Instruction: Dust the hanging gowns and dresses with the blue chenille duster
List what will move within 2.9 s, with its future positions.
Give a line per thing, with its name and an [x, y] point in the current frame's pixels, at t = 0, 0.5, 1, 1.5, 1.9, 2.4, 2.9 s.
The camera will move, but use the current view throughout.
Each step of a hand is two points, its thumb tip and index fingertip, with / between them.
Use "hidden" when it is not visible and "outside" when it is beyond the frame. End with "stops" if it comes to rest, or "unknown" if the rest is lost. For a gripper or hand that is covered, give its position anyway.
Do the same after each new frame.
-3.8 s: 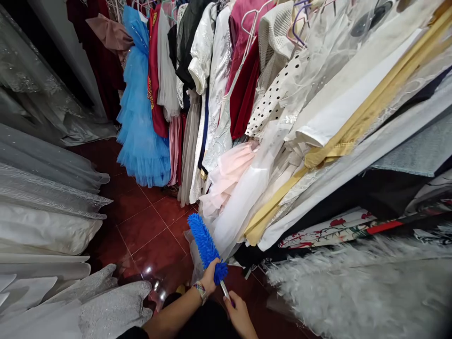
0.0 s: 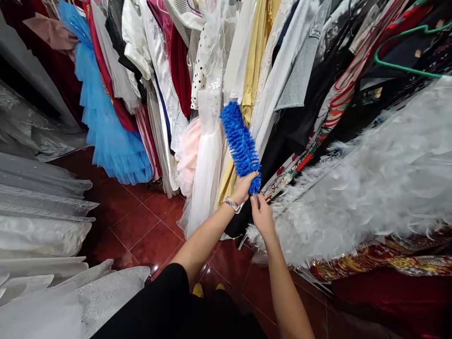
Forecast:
blue chenille duster: [244, 155] [242, 213] [250, 254] [266, 132] [248, 170] [255, 211] [262, 252]
left hand: [261, 171]/[256, 172] [254, 219]/[248, 220] [266, 253]/[263, 261] [299, 159]/[290, 160] [264, 175]/[260, 180] unknown
right hand: [252, 197]/[251, 201] [249, 238]/[248, 244] [272, 282]/[269, 287] [289, 187]/[287, 188] [263, 198]/[261, 199] unknown

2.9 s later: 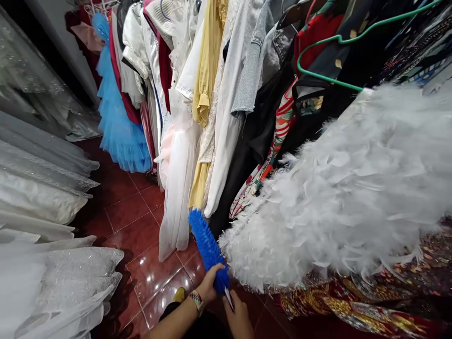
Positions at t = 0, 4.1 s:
blue chenille duster: [213, 258] [234, 232]
left hand: [227, 265]/[222, 267] [247, 247]/[242, 241]
right hand: [223, 295]/[222, 296] [241, 287]/[237, 284]

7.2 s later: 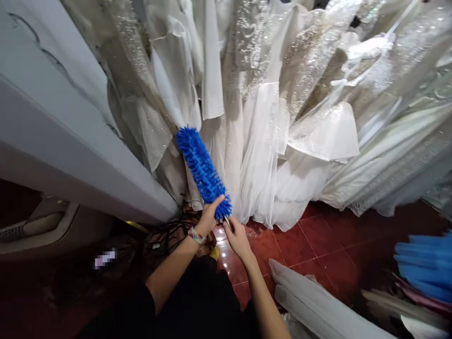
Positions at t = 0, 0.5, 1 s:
blue chenille duster: [208, 180] [150, 114] [178, 171]
left hand: [225, 197]/[223, 198] [171, 127]/[169, 132] [190, 171]/[186, 174]
right hand: [223, 222]/[222, 224] [177, 153]/[180, 154] [195, 187]/[194, 189]

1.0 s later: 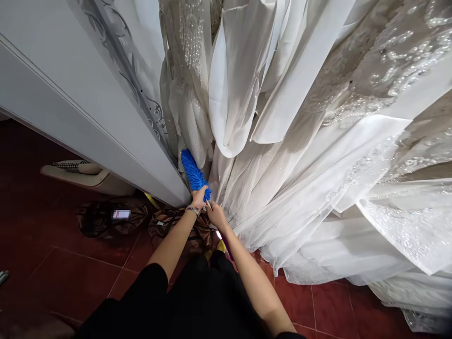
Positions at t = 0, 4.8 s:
blue chenille duster: [197, 180] [204, 166]
right hand: [207, 206]/[206, 207] [230, 205]/[224, 194]

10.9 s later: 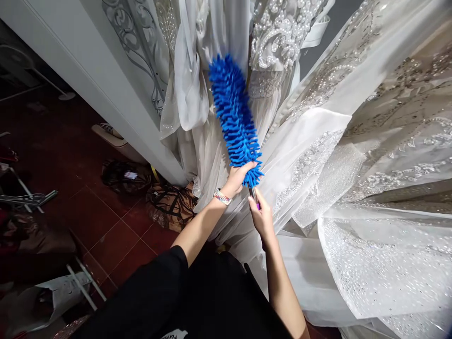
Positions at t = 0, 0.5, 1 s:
blue chenille duster: [239, 132] [225, 217] [246, 110]
left hand: [258, 162]/[253, 162] [240, 225]/[235, 227] [295, 161]/[294, 163]
right hand: [248, 197]/[250, 187] [238, 255]/[236, 252] [271, 214]/[269, 219]

